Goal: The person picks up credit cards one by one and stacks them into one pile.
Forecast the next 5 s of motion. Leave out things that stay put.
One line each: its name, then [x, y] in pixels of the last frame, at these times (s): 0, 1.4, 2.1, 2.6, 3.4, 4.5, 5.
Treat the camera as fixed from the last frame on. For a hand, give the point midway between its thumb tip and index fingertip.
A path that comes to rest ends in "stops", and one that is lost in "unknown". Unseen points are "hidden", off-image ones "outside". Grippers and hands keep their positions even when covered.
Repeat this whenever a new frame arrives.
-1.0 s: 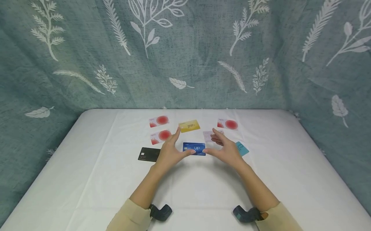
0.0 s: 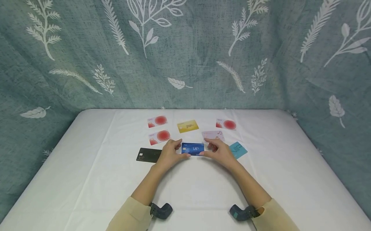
dark blue VIP card: [193, 149] [194, 150] [194, 150] [193, 150] [194, 152] [194, 158] [197, 163]
left hand: [190, 146] [190, 149] [190, 149] [190, 148] [192, 150] [192, 158] [194, 163]
right hand: [206, 146] [205, 148] [206, 149] [206, 148] [206, 151] [206, 159] [209, 164]

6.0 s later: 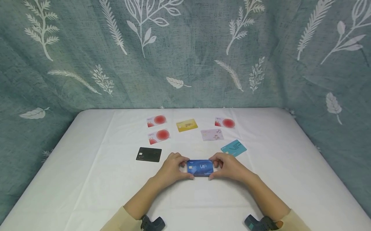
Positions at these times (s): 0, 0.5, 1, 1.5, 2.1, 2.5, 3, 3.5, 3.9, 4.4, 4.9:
left hand: [196, 167] [196, 168] [196, 168] [195, 167] [195, 167] [192, 166] [186, 159] [175, 151] [164, 147] [150, 144] [146, 146]
right hand: [212, 167] [211, 169] [211, 169] [212, 169] [212, 167] [212, 164] [206, 160] [199, 154] [194, 152] [186, 150] [177, 150]

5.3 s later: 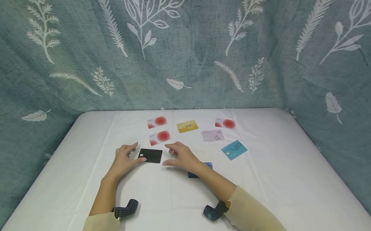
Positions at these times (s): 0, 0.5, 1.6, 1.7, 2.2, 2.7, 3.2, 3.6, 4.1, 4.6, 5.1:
black credit card: [150, 156] [150, 156] [150, 156] [150, 157] [150, 157] [150, 156] [150, 155] [151, 155] [151, 156] [155, 155] [159, 155]
left hand: [147, 149] [150, 151] [148, 154] [148, 154] [148, 154] [148, 153] [149, 154] [150, 155] [150, 155] [153, 156] [158, 157]

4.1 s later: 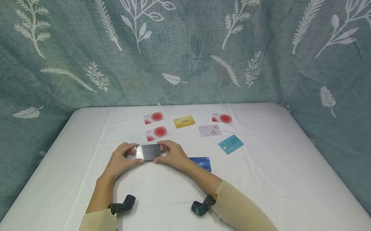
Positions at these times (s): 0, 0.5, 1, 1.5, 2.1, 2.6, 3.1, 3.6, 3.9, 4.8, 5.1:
black credit card: [148, 152] [152, 151] [157, 152] [163, 153] [170, 154] [177, 155] [185, 157] [192, 159] [195, 160] [197, 163] [197, 164]
left hand: [147, 152] [151, 153] [155, 153] [161, 154] [167, 155] [174, 156] [180, 158] [187, 160] [191, 160] [193, 164] [193, 164]
right hand: [161, 152] [166, 152] [170, 151] [176, 153] [183, 154] [190, 155] [197, 157] [204, 159] [207, 160] [208, 164] [209, 164]

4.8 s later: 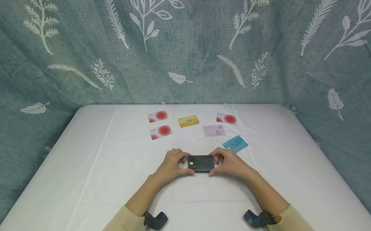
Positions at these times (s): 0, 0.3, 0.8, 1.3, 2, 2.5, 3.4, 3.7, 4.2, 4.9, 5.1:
left hand: [197, 163] [197, 164] [196, 163] [196, 163] [196, 163] [196, 163] [197, 160] [200, 157] [205, 155] [214, 152] [218, 152]
right hand: [212, 164] [213, 165] [213, 166] [213, 165] [215, 165] [214, 165] [217, 159] [220, 154] [227, 148] [233, 145] [236, 143]

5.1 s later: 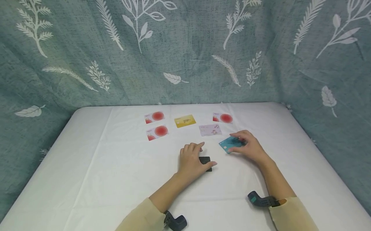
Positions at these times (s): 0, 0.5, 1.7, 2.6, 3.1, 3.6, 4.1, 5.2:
turquoise VIP card: [231, 144] [231, 144] [231, 144] [229, 146] [229, 146] [229, 145] [227, 142] [218, 145]
left hand: [213, 151] [223, 149] [227, 144] [226, 145] [225, 144] [225, 143] [223, 142] [214, 145]
right hand: [232, 142] [239, 140] [237, 141] [240, 143] [239, 143] [238, 143] [236, 141] [228, 146]

